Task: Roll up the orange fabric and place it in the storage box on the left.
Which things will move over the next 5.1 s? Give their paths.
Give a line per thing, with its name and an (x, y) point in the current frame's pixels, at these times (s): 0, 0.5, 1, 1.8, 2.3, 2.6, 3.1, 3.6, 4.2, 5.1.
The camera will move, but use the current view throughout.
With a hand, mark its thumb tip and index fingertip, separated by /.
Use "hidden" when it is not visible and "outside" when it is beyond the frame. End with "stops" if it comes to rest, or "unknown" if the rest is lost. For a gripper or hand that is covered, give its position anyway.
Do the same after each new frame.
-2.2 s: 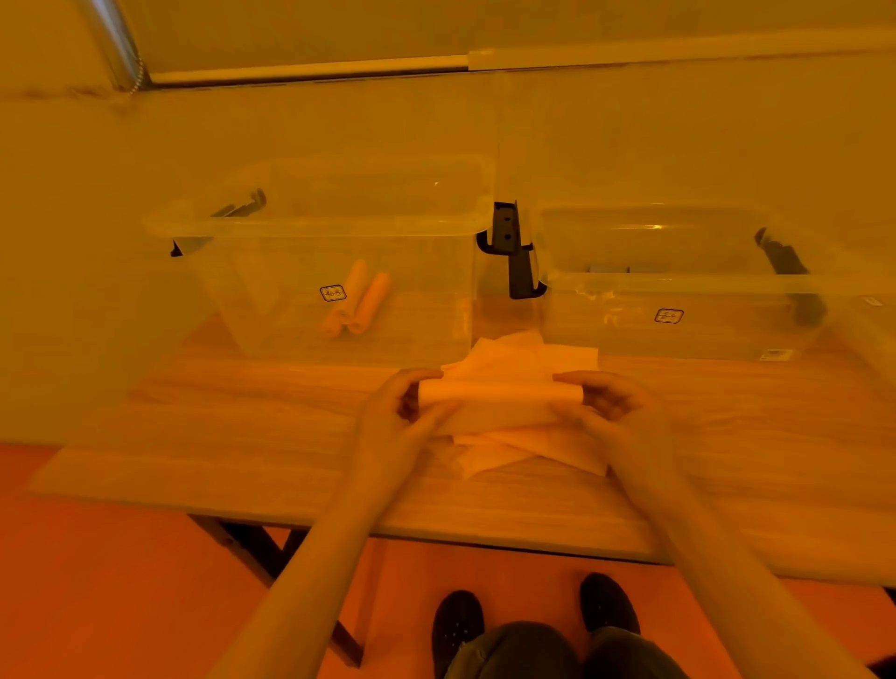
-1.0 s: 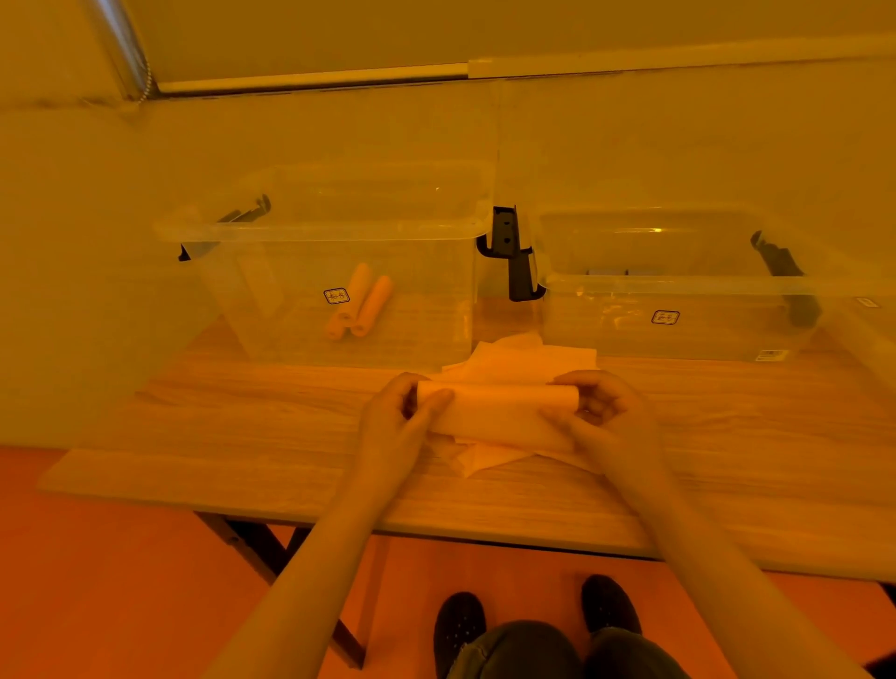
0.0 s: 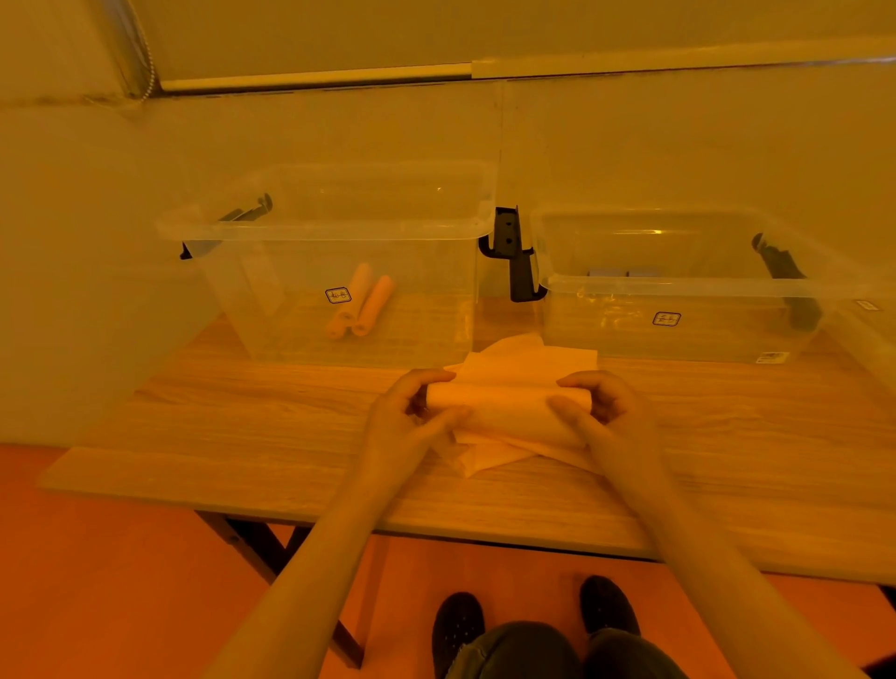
left hand: (463, 406)/(455, 374) (452, 395)/(449, 397) (465, 406)/(451, 381) (463, 405)/(450, 390) (465, 406)/(450, 389) (467, 409)/(450, 384) (459, 408)/(448, 371) (458, 400)/(451, 375) (451, 394)/(444, 368) (450, 393)/(444, 369)
right hand: (554, 400)/(556, 381) (541, 406)/(548, 414) (543, 409)/(555, 375) (545, 413)/(555, 373) (547, 408)/(558, 369) (555, 395)/(560, 370) (552, 397)/(561, 375) (554, 403)/(574, 372) (549, 403)/(561, 371) (547, 407)/(556, 381)

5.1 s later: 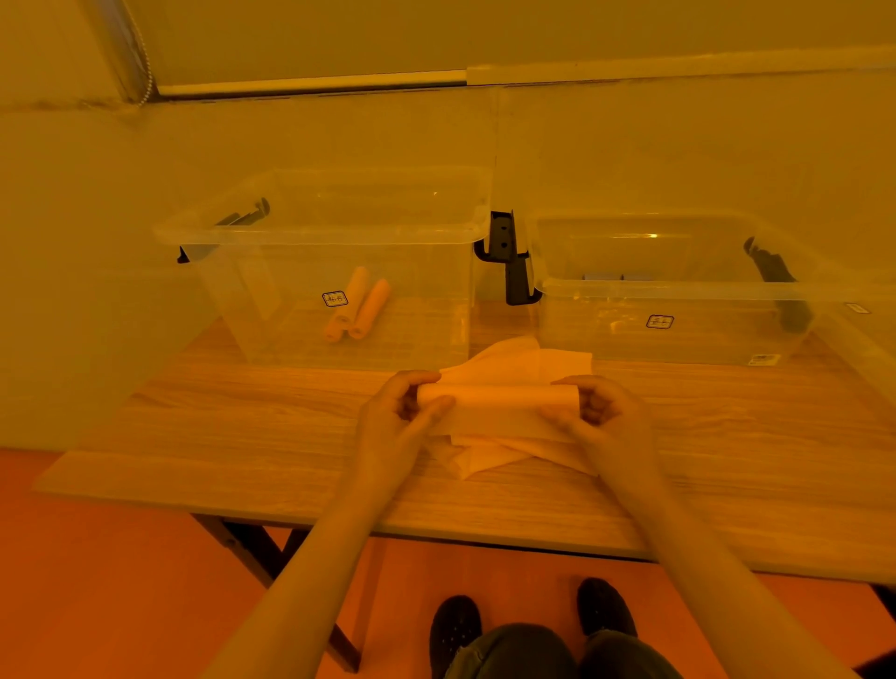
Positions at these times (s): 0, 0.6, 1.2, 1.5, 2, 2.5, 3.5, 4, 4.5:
orange fabric roll: (498, 399) (507, 399) (501, 397) (499, 399) (500, 382) (484, 343) (425, 271) (400, 196) (356, 149)
left hand: (446, 396)/(439, 372) (457, 407)/(447, 377) (454, 407)/(445, 374) (453, 404)/(446, 380) (439, 396)/(455, 365) (430, 391)/(449, 341) (395, 329)/(398, 288) (373, 245)/(370, 215) (318, 174)/(323, 143)
right hand: (541, 409)/(550, 384) (553, 394)/(558, 381) (548, 397)/(565, 376) (549, 405)/(565, 370) (537, 378)/(539, 362) (517, 335)/(522, 297) (417, 270)/(445, 205) (387, 183)/(417, 126) (350, 136)/(378, 95)

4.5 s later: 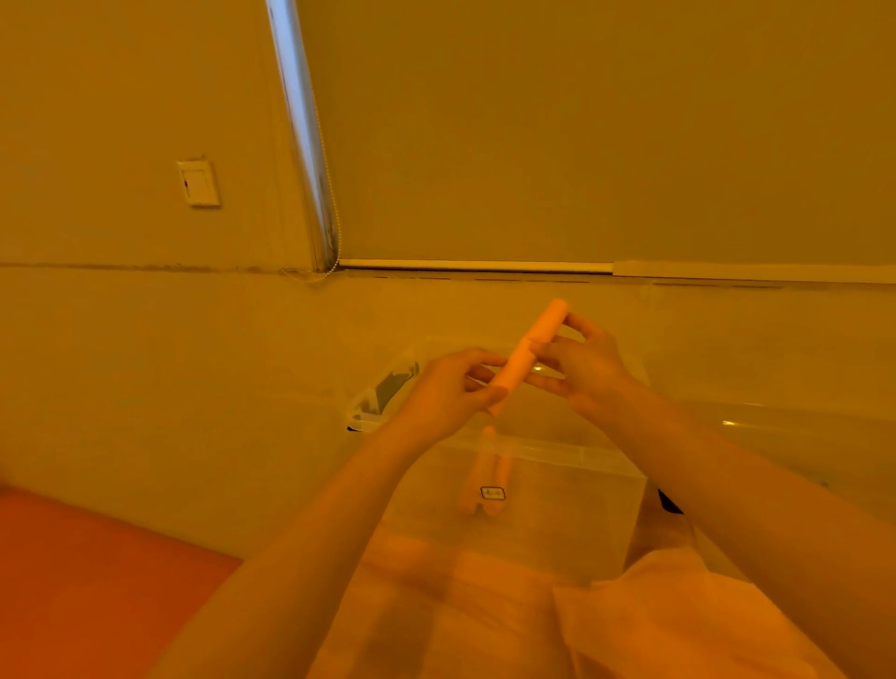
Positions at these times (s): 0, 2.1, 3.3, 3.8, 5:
orange fabric roll: (528, 353) (518, 475) stops
left hand: (503, 389)/(507, 357) (470, 385)/(480, 363) (648, 658)/(645, 593) (616, 666)/(610, 605) (627, 643)/(599, 572)
right hand: (531, 350)/(553, 309) (512, 417)/(510, 400) outside/(757, 634) outside/(719, 644) (718, 661)/(704, 583)

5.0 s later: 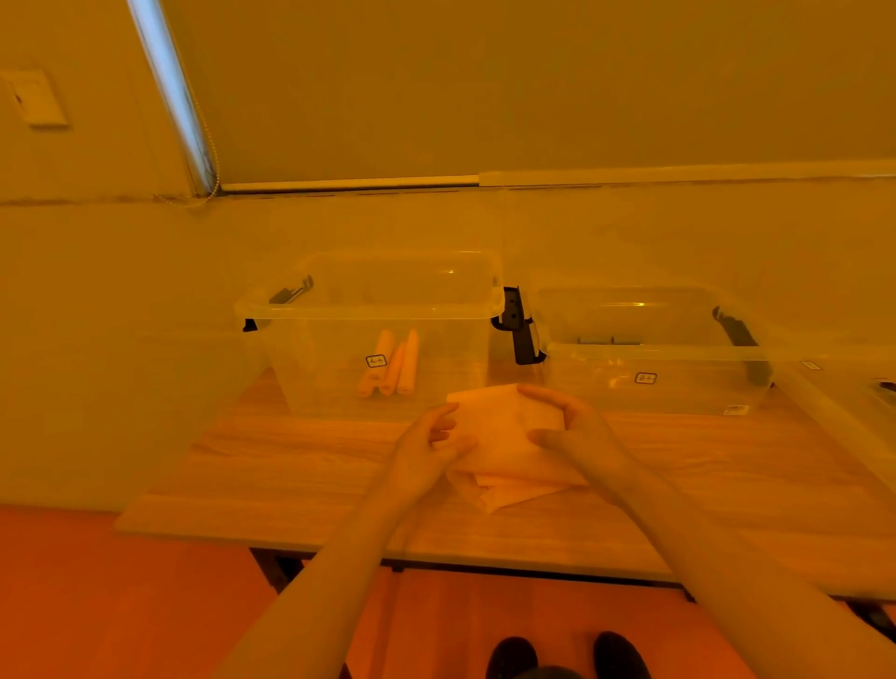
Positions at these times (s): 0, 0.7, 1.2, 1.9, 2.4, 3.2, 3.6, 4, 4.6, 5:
orange fabric sheet: (504, 442) (537, 439) (544, 432) (537, 424) (519, 389) (474, 372) (468, 383) (474, 376) (519, 428) (522, 457)
left hand: (472, 437)/(456, 399) (505, 412)/(478, 367) (503, 375)/(507, 359) (480, 343)/(485, 334) (460, 246)/(474, 225) (430, 177)/(441, 164) (418, 220)/(423, 210) (422, 188)/(431, 176) (464, 360)/(476, 359) (481, 462)/(492, 461)
right hand: (527, 429)/(517, 380) (551, 400)/(545, 353) (567, 384)/(566, 344) (582, 362)/(577, 329) (576, 247)/(568, 218) (528, 172)/(517, 153) (506, 215)/(495, 191) (522, 184)/(512, 160) (576, 349)/(568, 323) (598, 457)/(590, 435)

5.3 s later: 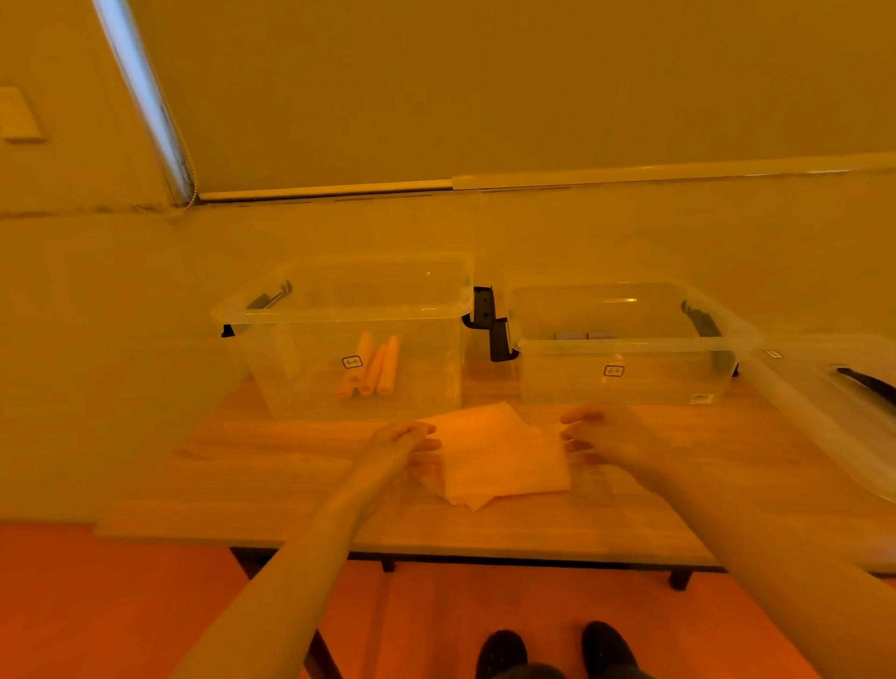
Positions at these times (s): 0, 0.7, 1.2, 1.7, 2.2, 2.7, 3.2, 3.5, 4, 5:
orange fabric sheet: (497, 455) (493, 466) (495, 468) (509, 454) (513, 478) (522, 480) (520, 482) (521, 480) (525, 451) (527, 477)
left hand: (428, 428)/(437, 425) (403, 415)/(412, 414) (408, 410)/(421, 412) (413, 379)/(421, 381) (450, 414)/(462, 423) (490, 388)/(506, 408) (495, 414)/(502, 423) (494, 415)/(503, 421) (537, 412)/(519, 369) (486, 419)/(500, 408)
right hand: (568, 428)/(562, 418) (508, 397)/(506, 393) (505, 397)/(499, 394) (519, 348)/(507, 327) (572, 439)/(562, 424) (605, 443)/(602, 429) (558, 428)/(556, 410) (560, 409)/(555, 408) (570, 369)/(558, 364) (565, 416)/(554, 408)

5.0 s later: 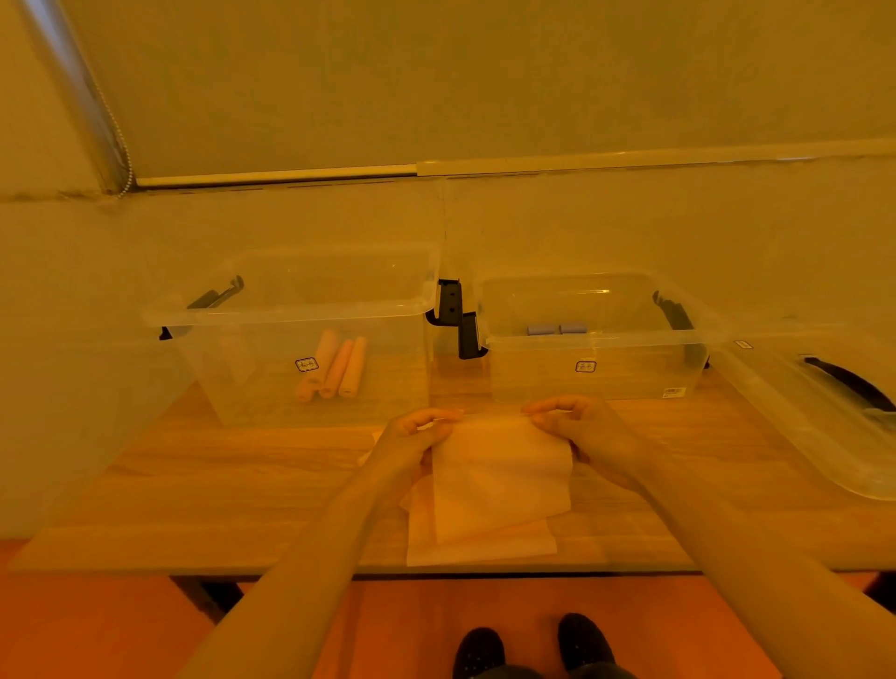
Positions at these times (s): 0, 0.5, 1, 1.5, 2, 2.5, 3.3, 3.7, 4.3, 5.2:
left hand: (450, 424)/(465, 412) (449, 430)/(463, 427) (439, 427)/(452, 421) (426, 398)/(446, 412) (434, 420)/(439, 428) (427, 424)/(438, 414) (428, 428)/(427, 406) (428, 425)/(434, 422) (430, 431)/(432, 416) (430, 431)/(432, 412)
right hand: (533, 418)/(522, 410) (529, 421)/(517, 412) (534, 420)/(522, 412) (530, 398)/(519, 402) (517, 417)/(513, 418) (527, 415)/(514, 411) (523, 421)/(516, 401) stops

